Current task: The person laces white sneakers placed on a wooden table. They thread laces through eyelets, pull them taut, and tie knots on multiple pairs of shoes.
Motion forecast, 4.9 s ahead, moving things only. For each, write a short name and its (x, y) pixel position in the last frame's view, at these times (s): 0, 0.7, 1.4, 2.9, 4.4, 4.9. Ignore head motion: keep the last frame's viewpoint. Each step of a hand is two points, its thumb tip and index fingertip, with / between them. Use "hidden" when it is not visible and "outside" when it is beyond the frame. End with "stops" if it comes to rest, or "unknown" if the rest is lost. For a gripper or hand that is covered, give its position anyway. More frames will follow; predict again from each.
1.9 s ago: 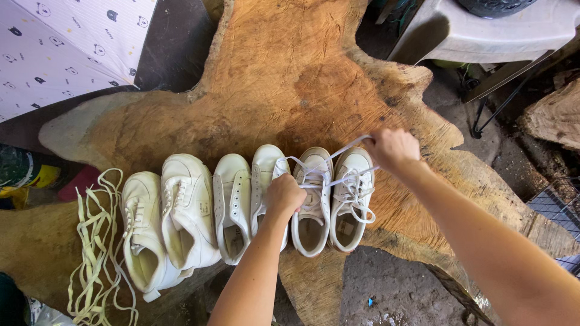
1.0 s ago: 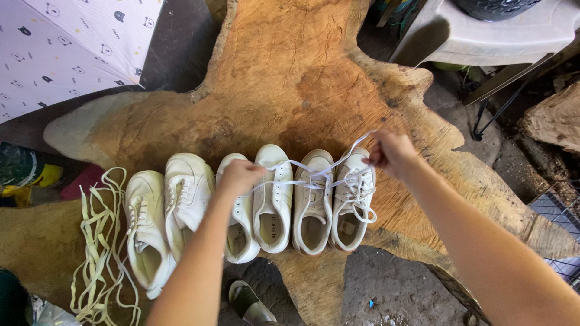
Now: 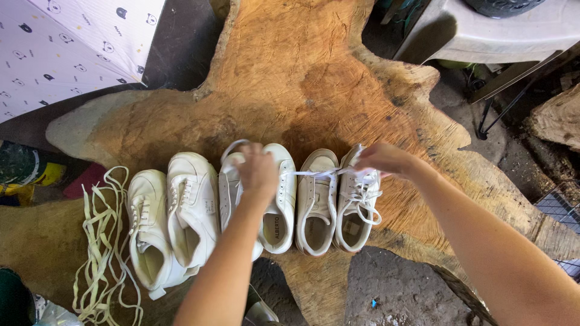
bluish-white shoelace: (313, 173) (309, 159) (299, 158) (292, 167) (302, 165) (305, 166)
left hand: (272, 165)/(271, 161) (316, 184)/(316, 178) (284, 157)/(259, 155) (327, 187)/(321, 181) (336, 210)/(304, 186) (330, 206)/(302, 187)
right hand: (356, 167)/(355, 165) (333, 181)/(332, 177) (336, 180)/(334, 178) (298, 156)/(293, 155) (329, 176)/(331, 177) (329, 179)/(336, 189)

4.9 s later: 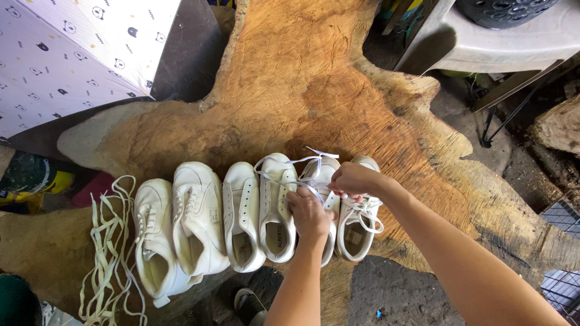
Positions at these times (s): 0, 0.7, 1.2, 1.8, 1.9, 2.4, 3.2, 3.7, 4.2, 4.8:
bluish-white shoelace: (306, 174) (304, 165) (192, 178) (79, 298) (6, 313) outside outside outside (66, 244) outside
left hand: (331, 214)/(304, 194) (273, 172)/(267, 171) (127, 110)/(128, 100) (72, 241)/(78, 237) (0, 222)/(29, 221) outside outside outside/(15, 204) (76, 226)/(81, 214) outside
right hand: (330, 187)/(337, 197) (336, 175)/(339, 167) (258, 208)/(262, 210) (161, 203)/(174, 190) (145, 219)/(158, 206) outside outside/(4, 153) (138, 235)/(146, 228) (169, 228)/(177, 225) (175, 230)/(184, 226)

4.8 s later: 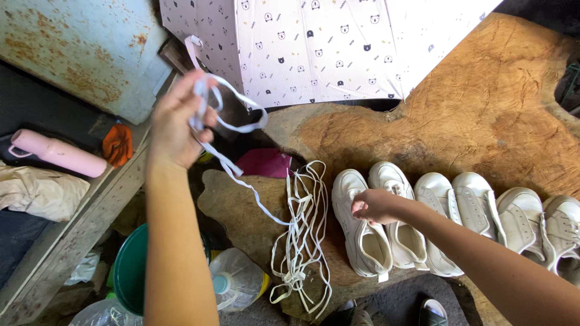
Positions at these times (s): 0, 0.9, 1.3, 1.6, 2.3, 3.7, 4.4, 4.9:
bluish-white shoelace: (222, 136) (269, 208) (255, 215) stops
cream shoelace: (571, 237) (571, 237) (571, 237) (571, 237) (549, 235) outside (548, 223) (567, 229)
left hand: (200, 99)/(202, 74) (268, 210)/(271, 206) (356, 180)/(357, 178) (424, 193)/(426, 194) (510, 242)/(506, 230) (459, 109)/(475, 116) (503, 236)/(498, 234) (500, 238)/(505, 217)
right hand: (353, 216)/(353, 214) (377, 214)/(376, 210) (454, 207)/(451, 203) (520, 219)/(508, 216) (528, 236)/(521, 243) (512, 243)/(512, 243) (516, 248)/(506, 242) (530, 229)/(522, 235)

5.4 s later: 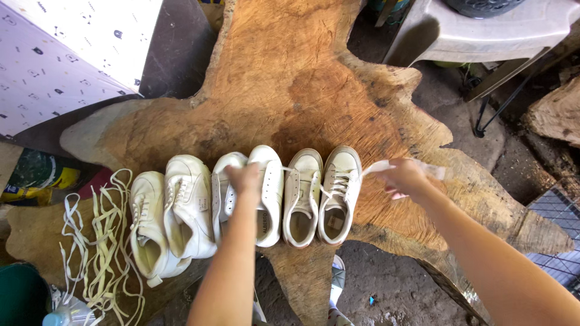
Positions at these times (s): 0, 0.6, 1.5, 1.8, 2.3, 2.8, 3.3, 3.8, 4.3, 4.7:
left hand: (259, 166)/(242, 165) (328, 197)/(325, 191) (335, 187)/(333, 191) (332, 188)/(332, 187) (286, 181)/(288, 176) (283, 175)/(281, 175) (327, 200)/(324, 202) (291, 196)/(295, 182) (328, 187)/(327, 188) (330, 187)/(331, 186)
right hand: (379, 178)/(382, 169) (348, 203)/(351, 186) (350, 196)/(356, 198) (346, 191)/(349, 191) (394, 187)/(393, 185) (380, 172)/(381, 177) (352, 200)/(355, 202) (364, 203)/(359, 202) (353, 194)/(352, 193) (344, 195)/(347, 196)

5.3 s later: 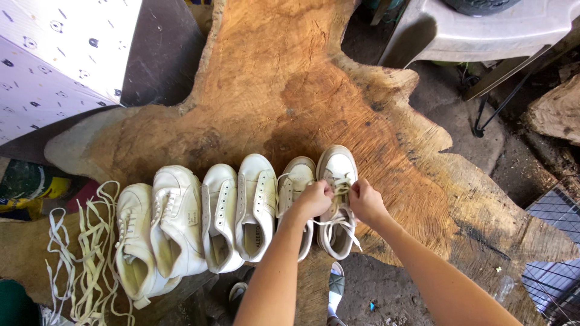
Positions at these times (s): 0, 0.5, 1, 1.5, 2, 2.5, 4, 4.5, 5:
left hand: (332, 194)/(331, 194) (276, 182)/(272, 178) (283, 193)/(284, 183) (316, 193)/(311, 198) (318, 195)/(322, 190) (303, 185)/(308, 185) (329, 182)/(330, 175) (333, 183)/(331, 183) (327, 177)/(331, 174)
right hand: (351, 187)/(353, 189) (391, 190)/(385, 192) (363, 200)/(370, 197) (371, 182)/(368, 184) (360, 193)/(360, 180) (368, 187)/(366, 188) (347, 189)/(350, 187) stops

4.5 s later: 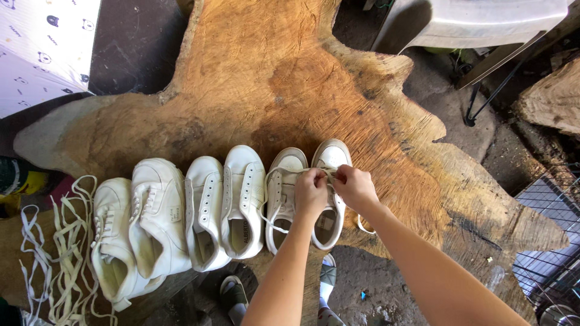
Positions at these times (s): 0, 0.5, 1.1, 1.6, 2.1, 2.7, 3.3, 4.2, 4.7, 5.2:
left hand: (323, 176)/(321, 176) (317, 170)/(321, 167) (327, 175)/(323, 177) (290, 176)/(285, 175) (282, 169)/(281, 174) (277, 175)/(275, 175) (279, 173)/(276, 173) (305, 182)/(303, 188) (305, 180)/(310, 172) (310, 179)/(305, 183)
right hand: (337, 181)/(338, 179) (337, 181)/(339, 179) (340, 182)/(343, 181) (353, 180)/(349, 181) (355, 186)/(354, 190) (371, 177)/(370, 178) (372, 194)/(382, 193) (350, 189)/(354, 194) (356, 158)/(349, 164) (346, 200)/(352, 189)

